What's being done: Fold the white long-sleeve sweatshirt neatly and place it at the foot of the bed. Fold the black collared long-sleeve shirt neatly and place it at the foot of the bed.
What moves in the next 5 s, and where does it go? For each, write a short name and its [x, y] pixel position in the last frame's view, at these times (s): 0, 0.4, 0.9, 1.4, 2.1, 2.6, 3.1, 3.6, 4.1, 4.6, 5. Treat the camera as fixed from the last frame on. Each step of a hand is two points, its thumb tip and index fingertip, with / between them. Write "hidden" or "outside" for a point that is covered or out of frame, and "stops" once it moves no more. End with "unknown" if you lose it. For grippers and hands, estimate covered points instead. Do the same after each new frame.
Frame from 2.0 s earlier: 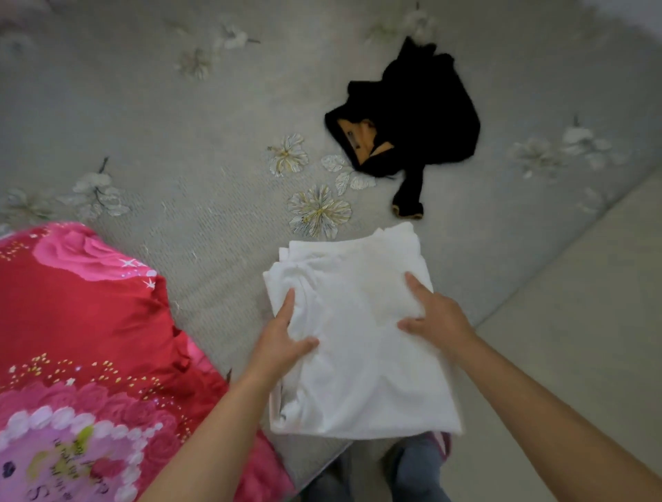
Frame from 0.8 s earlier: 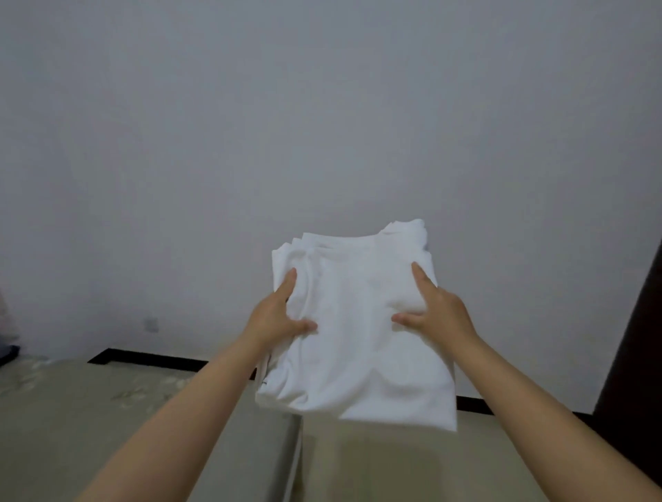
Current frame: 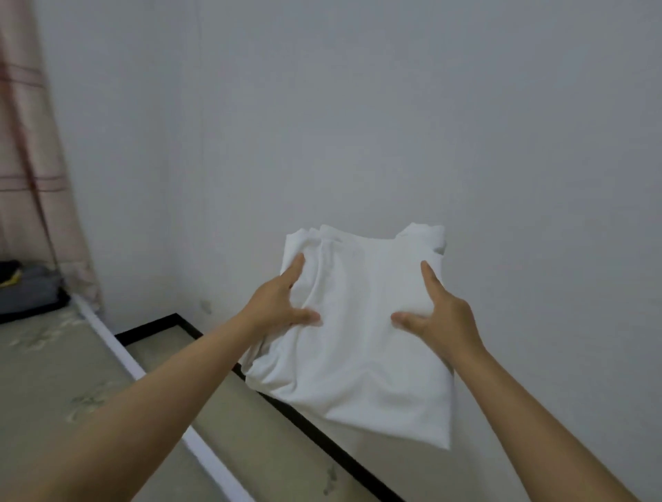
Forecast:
folded white sweatshirt: [357, 329] [322, 232] [270, 216] [160, 235] [61, 247] outside outside outside stops
left hand: [322, 316]/[298, 251] [297, 235]/[278, 198] [252, 217]/[227, 193] [145, 232]/[98, 214] [45, 244]/[0, 239] outside outside [6, 279]/[4, 291] [117, 279]/[115, 284] [219, 296]/[228, 301] [278, 340]/[293, 347]
right hand: [391, 311]/[424, 256] [337, 226]/[354, 195] [279, 207]/[284, 187] [169, 214]/[166, 198] [62, 223]/[49, 211] outside outside outside [86, 275]/[68, 287] [197, 296]/[191, 305] [251, 352]/[251, 370]

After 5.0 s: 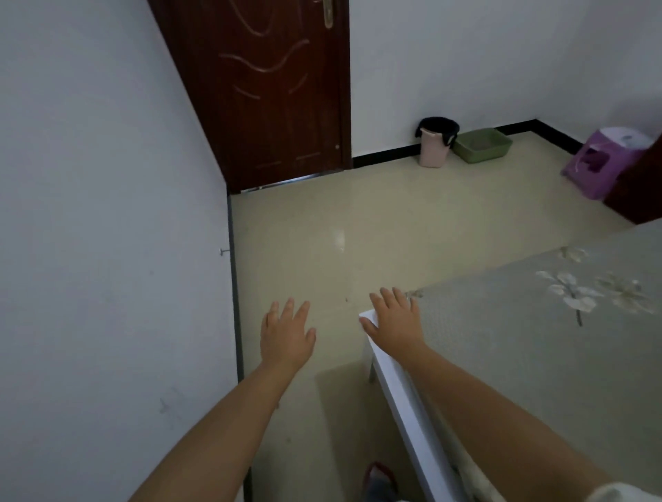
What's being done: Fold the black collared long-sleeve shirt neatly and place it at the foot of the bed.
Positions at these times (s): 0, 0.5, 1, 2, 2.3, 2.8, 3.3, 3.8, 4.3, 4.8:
left hand: [313, 321]/[305, 292] [292, 189]/[288, 175] [368, 140]/[373, 130] [650, 168]/outside outside outside outside outside outside outside
right hand: [362, 314]/[371, 287] [326, 187]/[336, 178] [394, 156]/[410, 156] [647, 217]/outside outside outside outside outside outside outside

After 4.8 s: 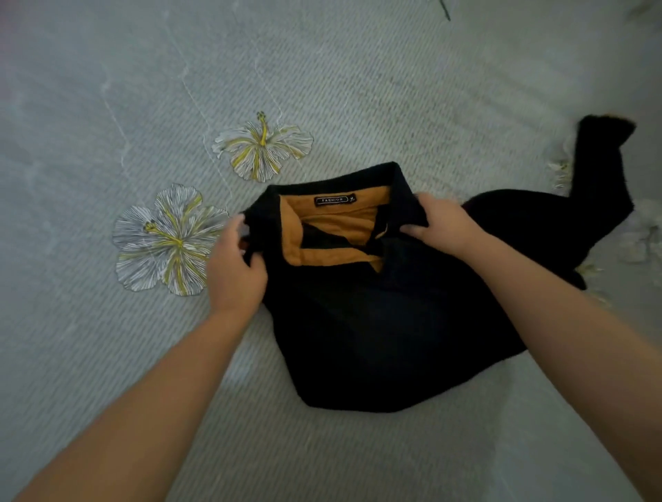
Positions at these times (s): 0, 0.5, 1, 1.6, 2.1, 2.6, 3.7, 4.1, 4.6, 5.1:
black collared long-sleeve shirt: [398, 295] [401, 306] outside hidden hidden hidden [366, 360] [323, 369] [332, 355] [331, 350]
left hand: [253, 249]/[239, 210] [316, 218]/[321, 193] unknown
right hand: [398, 226]/[409, 201] [467, 206]/[461, 151] unknown

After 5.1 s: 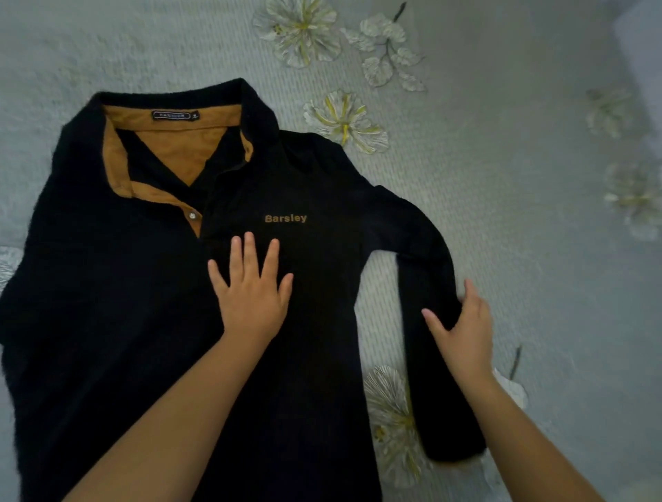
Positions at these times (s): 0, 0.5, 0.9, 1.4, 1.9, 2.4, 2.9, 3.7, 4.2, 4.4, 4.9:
black collared long-sleeve shirt: [202, 336] [234, 326] [272, 282] [299, 268] [228, 358] [178, 357] [196, 337] [211, 310] [213, 302] [213, 300] [220, 305]
left hand: [290, 269]/[272, 229] [398, 279]/[365, 269] [447, 265]/[407, 243] [476, 258]/[426, 220] [168, 312]/[147, 312] [7, 357]/outside [96, 276]/[97, 257] [113, 231]/[104, 232] [98, 216]/[93, 228] [97, 218]/[95, 232] [108, 240]/[82, 216]
right hand: [422, 310]/[464, 282] [638, 237]/[618, 217] [608, 268]/[605, 255] [596, 212]/[585, 226] [321, 158]/[342, 135] [140, 284]/[153, 239] [261, 257]/[261, 255] [355, 188]/[342, 179] [364, 152]/[349, 152] [369, 158]/[359, 153] [364, 190]/[385, 175]

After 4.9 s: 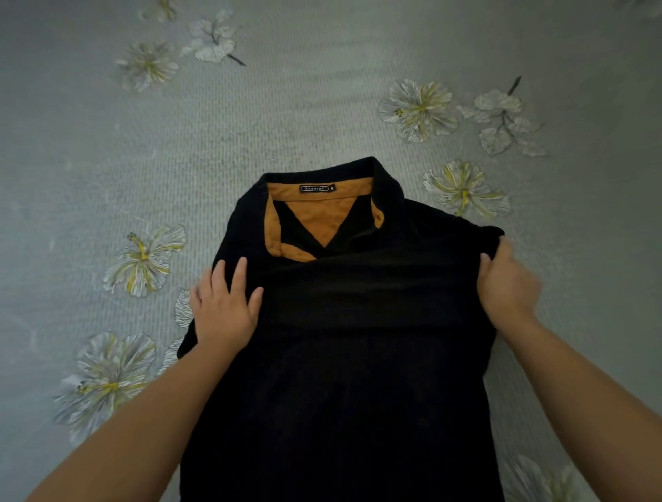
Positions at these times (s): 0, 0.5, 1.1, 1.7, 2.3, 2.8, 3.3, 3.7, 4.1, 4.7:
black collared long-sleeve shirt: [336, 357] [341, 377] [362, 402] [346, 404] [333, 373] [303, 391] outside [344, 471] [344, 436] [294, 454]
left hand: [257, 291]/[238, 269] [190, 356]/[200, 360] [306, 362]/[318, 331] [190, 360]/[196, 363] [51, 342]/[26, 319] [148, 498]/[155, 465] outside outside outside/[166, 489] outside
right hand: [487, 255]/[508, 240] [322, 345]/[336, 317] [434, 362]/[445, 345] [390, 363]/[388, 339] [351, 405]/[365, 355] outside outside outside outside outside/[306, 490]

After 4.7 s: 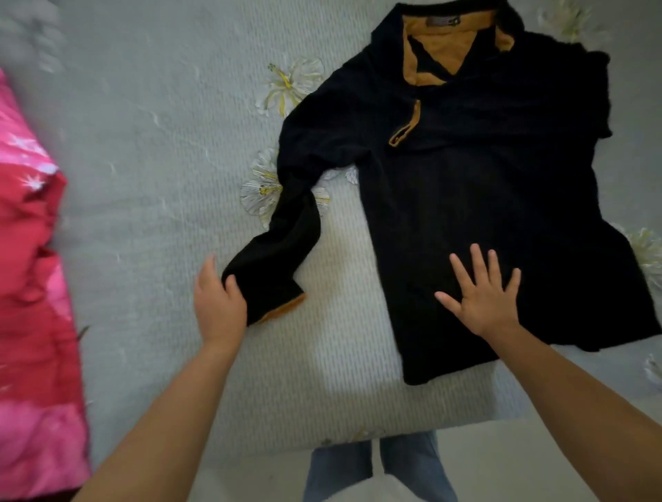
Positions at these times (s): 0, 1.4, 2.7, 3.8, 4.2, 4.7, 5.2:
black collared long-sleeve shirt: [481, 191] [523, 165] [490, 158] [472, 170] [456, 176] [458, 179] [457, 170]
left hand: [231, 276]/[207, 255] [556, 110]/[540, 70] [355, 118]/[363, 111] [334, 76]/[326, 83] [429, 133]/[404, 140] [432, 133]/[395, 156] [435, 116]/[408, 89]
right hand: [436, 290]/[453, 251] [644, 131]/[612, 154] [657, 27]/[634, 26] [619, 71]/[610, 68] [579, 107]/[593, 74] [607, 61]/[620, 52] [602, 94]/[626, 65]

